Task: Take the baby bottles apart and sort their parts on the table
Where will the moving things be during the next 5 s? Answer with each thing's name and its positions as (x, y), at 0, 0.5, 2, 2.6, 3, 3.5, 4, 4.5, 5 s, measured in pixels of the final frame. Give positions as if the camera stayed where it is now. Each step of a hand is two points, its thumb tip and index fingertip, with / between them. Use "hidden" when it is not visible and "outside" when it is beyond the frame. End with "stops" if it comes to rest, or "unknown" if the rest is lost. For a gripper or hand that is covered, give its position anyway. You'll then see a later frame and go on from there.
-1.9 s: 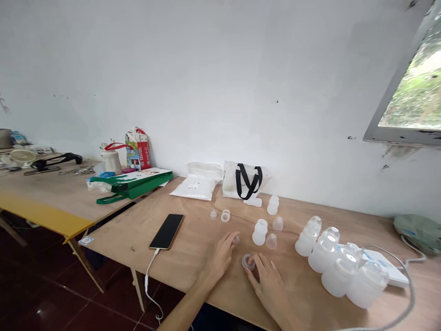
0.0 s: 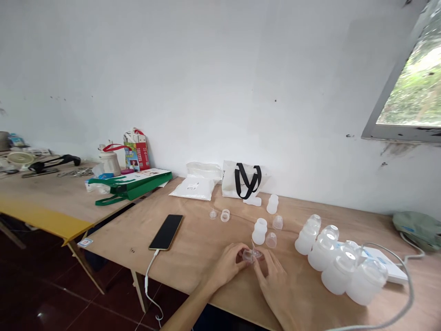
clear bottle screw ring: (252, 257) (255, 255) (256, 261) (256, 266) (257, 268) (248, 258) (244, 252) (246, 247) (247, 249)
clear silicone nipple: (249, 256) (253, 255) (255, 261) (256, 266) (256, 268) (248, 258) (244, 254) (246, 250) (248, 252)
left hand: (252, 262)/(252, 255) (252, 250)/(257, 247) (259, 267)/(263, 256) (257, 274)/(261, 276) (257, 279)/(261, 279) (251, 255)/(253, 249) (248, 250)/(248, 252) (246, 245)/(244, 243) (248, 246)/(246, 248)
right hand: (256, 258)/(254, 253) (258, 261)/(249, 249) (257, 260)/(256, 257) (257, 262)/(262, 268) (258, 266)/(263, 269) (250, 258)/(248, 258) (253, 266)/(243, 260) (255, 265)/(246, 246) (255, 257)/(250, 248)

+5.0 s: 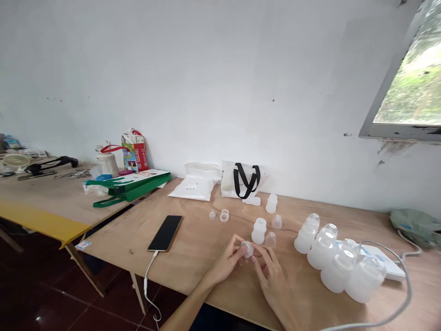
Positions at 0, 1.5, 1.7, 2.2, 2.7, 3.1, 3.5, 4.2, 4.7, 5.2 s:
translucent baby bottle body: (258, 232) (248, 240) (249, 245) (244, 246) (238, 241) (242, 246) (240, 249) (242, 255) (244, 260) (242, 256)
clear bottle screw ring: (247, 249) (243, 255) (248, 263) (249, 265) (271, 250) (265, 246) (259, 248) (262, 257) (263, 261) (261, 257)
clear silicone nipple: (247, 252) (246, 257) (252, 263) (254, 262) (277, 249) (271, 245) (267, 248) (268, 258) stops
left hand: (248, 246)/(245, 248) (249, 257)/(246, 233) (255, 265)/(251, 236) (253, 262)/(249, 233) (244, 255)/(237, 236) (249, 259)/(248, 238) (247, 264)/(245, 241) (250, 270)/(246, 249) (253, 273)/(253, 253) (251, 271)/(250, 248)
right hand: (255, 257)/(250, 248) (248, 253)/(254, 258) (253, 258)/(255, 265) (259, 257)/(258, 261) (283, 248)/(281, 252) (278, 245)/(276, 244) (270, 256)/(267, 244) (265, 249)/(262, 265) (261, 246)/(256, 264) (260, 248)/(256, 263)

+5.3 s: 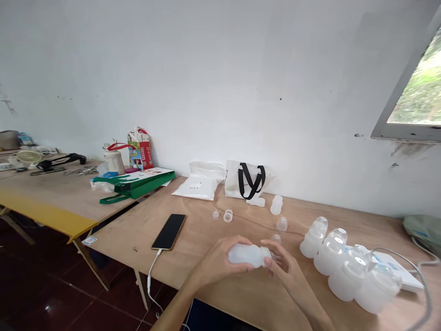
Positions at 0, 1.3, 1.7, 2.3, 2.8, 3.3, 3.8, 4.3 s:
translucent baby bottle body: (245, 256) (237, 235) (238, 236) (237, 237) (224, 231) (238, 249) (237, 249) (240, 254)
clear bottle screw ring: (265, 257) (252, 230) (254, 232) (253, 233) (242, 228) (258, 252) (257, 254) (260, 256)
clear silicone nipple: (272, 258) (259, 228) (261, 230) (260, 231) (249, 227) (268, 252) (267, 255) (269, 257)
clear dome bottle cap: (276, 239) (276, 239) (273, 248) (280, 257) (285, 237) (269, 252) (269, 255) (270, 257)
left hand: (254, 271)/(252, 247) (242, 243)/(238, 228) (242, 245)/(240, 229) (241, 245)/(240, 229) (228, 240)/(228, 224) (247, 261)/(246, 242) (248, 263)/(245, 243) (253, 269)/(248, 248)
right hand: (263, 255)/(259, 252) (281, 247)/(278, 235) (275, 256)/(271, 239) (284, 255)/(277, 252) (295, 245)/(291, 236) (274, 258)/(270, 246) (272, 261)/(270, 250) (272, 263)/(269, 251)

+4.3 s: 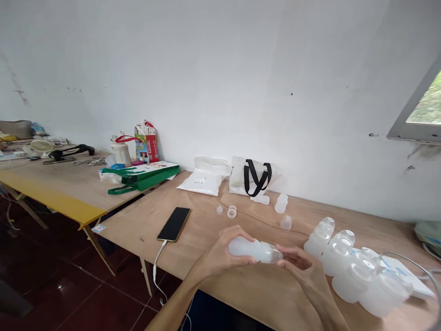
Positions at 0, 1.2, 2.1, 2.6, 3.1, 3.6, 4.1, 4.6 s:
translucent baby bottle body: (245, 249) (256, 249) (299, 255) (294, 231) (301, 224) (302, 226) stops
clear bottle screw ring: (265, 253) (259, 239) (305, 245) (305, 229) (305, 215) (299, 226) (294, 237) (300, 231)
clear silicone nipple: (274, 255) (262, 233) hidden hidden hidden hidden hidden hidden
clear dome bottle cap: (275, 255) (262, 233) (308, 239) (308, 223) (308, 209) (299, 226) (291, 242) (300, 232)
left hand: (258, 265)/(254, 244) (257, 267)/(255, 244) (256, 266)/(259, 253) stops
right hand: (277, 260)/(274, 248) (260, 262)/(258, 247) (302, 243)/(302, 229) (296, 238)/(297, 226) (306, 207)/(305, 204) (311, 210)/(309, 211) (303, 219)/(306, 220) (290, 241)/(277, 238)

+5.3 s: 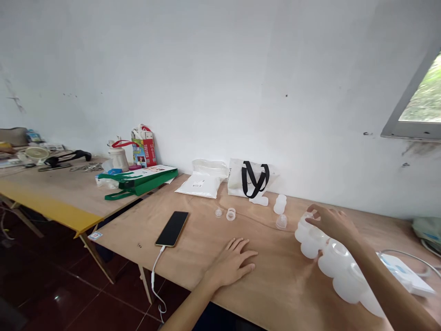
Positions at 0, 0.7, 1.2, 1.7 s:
right hand: (310, 218)/(309, 214) (306, 215)/(309, 214) (316, 230)/(318, 228) (263, 247)/(264, 254)

